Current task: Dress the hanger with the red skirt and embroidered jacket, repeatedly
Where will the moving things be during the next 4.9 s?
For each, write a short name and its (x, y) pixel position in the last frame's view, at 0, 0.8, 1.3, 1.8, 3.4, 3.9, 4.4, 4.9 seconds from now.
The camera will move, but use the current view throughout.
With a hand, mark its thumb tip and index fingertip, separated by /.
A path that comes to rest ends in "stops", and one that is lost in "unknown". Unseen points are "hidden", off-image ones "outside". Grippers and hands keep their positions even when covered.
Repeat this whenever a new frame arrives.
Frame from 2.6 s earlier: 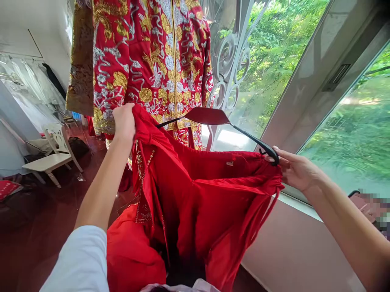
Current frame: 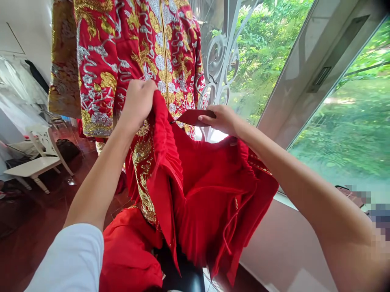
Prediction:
red skirt with gold embroidery: (198, 191) (200, 193) (201, 189) (198, 195) (195, 204) (197, 205) (199, 206) (196, 187)
dark red hanger: (195, 118) (200, 116) (203, 116) (202, 117) (188, 115) (191, 116) (195, 116) (201, 116)
left hand: (157, 90)/(149, 102) (174, 117)/(160, 127) (170, 118)/(170, 132) (166, 130)/(167, 138) (220, 129)/(219, 124) (229, 126)/(219, 129) (230, 120)/(224, 121) (220, 122)/(224, 124)
right hand: (198, 118)/(208, 122) (239, 121)/(250, 137) (236, 115)/(247, 126) (249, 136)/(245, 140) (208, 166)/(220, 179) unknown

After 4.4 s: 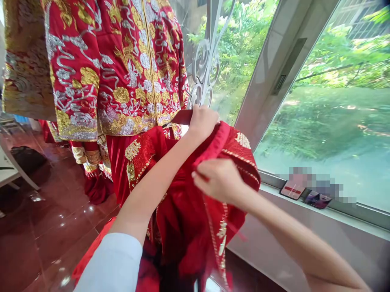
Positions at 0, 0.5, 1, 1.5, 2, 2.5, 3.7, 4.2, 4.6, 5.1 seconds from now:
red skirt with gold embroidery: (195, 203) (191, 185) (192, 179) (194, 190) (196, 185) (191, 181) (193, 178) (193, 170) (196, 173) (198, 183)
dark red hanger: (185, 117) (190, 116) stops
left hand: (217, 120)/(211, 121) (209, 121)/(212, 124) (174, 119)/(176, 104) (156, 123)/(144, 135) (149, 145)/(150, 144) (178, 190)/(177, 187) (183, 212)/(181, 212) unknown

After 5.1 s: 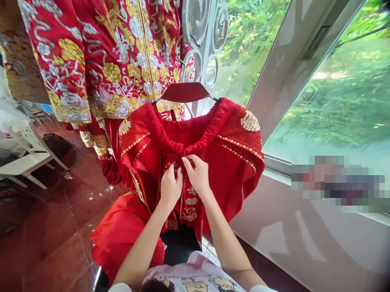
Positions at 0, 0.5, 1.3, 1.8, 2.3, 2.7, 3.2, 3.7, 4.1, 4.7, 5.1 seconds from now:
red skirt with gold embroidery: (191, 166) (191, 166) (182, 172) (187, 167) (188, 171) (188, 172) (188, 170) (185, 163) (185, 164) (189, 164) (188, 163)
left hand: (180, 169)/(179, 162) (183, 165)/(187, 171) (163, 131)/(160, 121) (146, 97)/(146, 106) (139, 107)/(142, 118) (157, 152)/(160, 153) (179, 159)/(181, 160) (182, 187)/(185, 188) (173, 181)/(179, 177) (180, 172)/(178, 160) (157, 173)/(156, 169)
right hand: (184, 158)/(184, 162) (192, 164)/(191, 164) (214, 115)/(217, 102) (231, 102)/(225, 105) (235, 109)/(231, 110) (205, 157)/(205, 159) (187, 161)/(185, 163) (175, 178)/(175, 181) (182, 176)/(184, 183) (179, 182)/(179, 187) (177, 182)/(179, 190)

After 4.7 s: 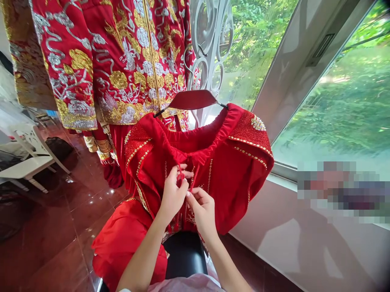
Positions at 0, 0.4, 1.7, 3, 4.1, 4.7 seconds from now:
red skirt with gold embroidery: (196, 172) (196, 172) (196, 178) (197, 180) (199, 179) (196, 177)
left hand: (187, 180)/(185, 168) (163, 181)/(162, 177) (177, 153)/(175, 155) (185, 152)/(186, 151) (196, 148)/(190, 160) (157, 127)/(150, 139)
right hand: (187, 191)/(186, 196) (185, 191)/(186, 200) (203, 159)/(203, 156) (193, 154)/(194, 159) (196, 154)/(191, 156) (189, 146)/(188, 155)

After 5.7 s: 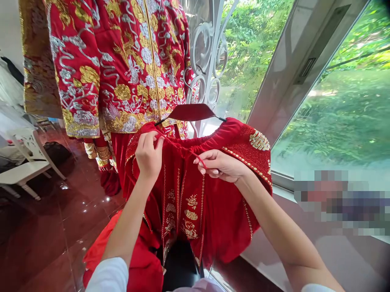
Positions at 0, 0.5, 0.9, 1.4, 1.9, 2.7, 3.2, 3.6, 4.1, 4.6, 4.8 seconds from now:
left hand: (161, 138)/(160, 137) (197, 156)/(191, 155) (187, 158)/(186, 160) (175, 154)/(175, 155) (180, 148)/(173, 146) (173, 149)/(171, 147) (172, 154)/(171, 153) (175, 147)/(174, 150) (184, 149)/(186, 143) (186, 148)/(187, 153) (186, 151)/(188, 149)
right hand: (198, 165)/(194, 164) (198, 153)/(186, 149) (193, 152)/(185, 151) (210, 155)/(208, 158) (208, 146)/(210, 147) (232, 179)/(228, 161) unknown

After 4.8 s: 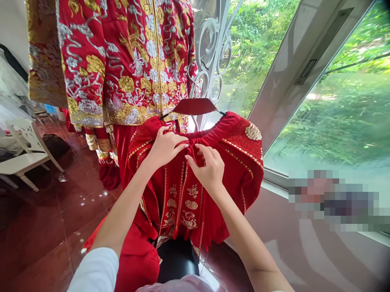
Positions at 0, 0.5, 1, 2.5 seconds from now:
left hand: (187, 142)/(189, 141) (182, 141)/(183, 140) (182, 139)/(181, 140) (152, 116)/(150, 128)
right hand: (189, 154)/(193, 149) (188, 151)/(188, 155) (195, 155)/(194, 159) (248, 126)/(238, 134)

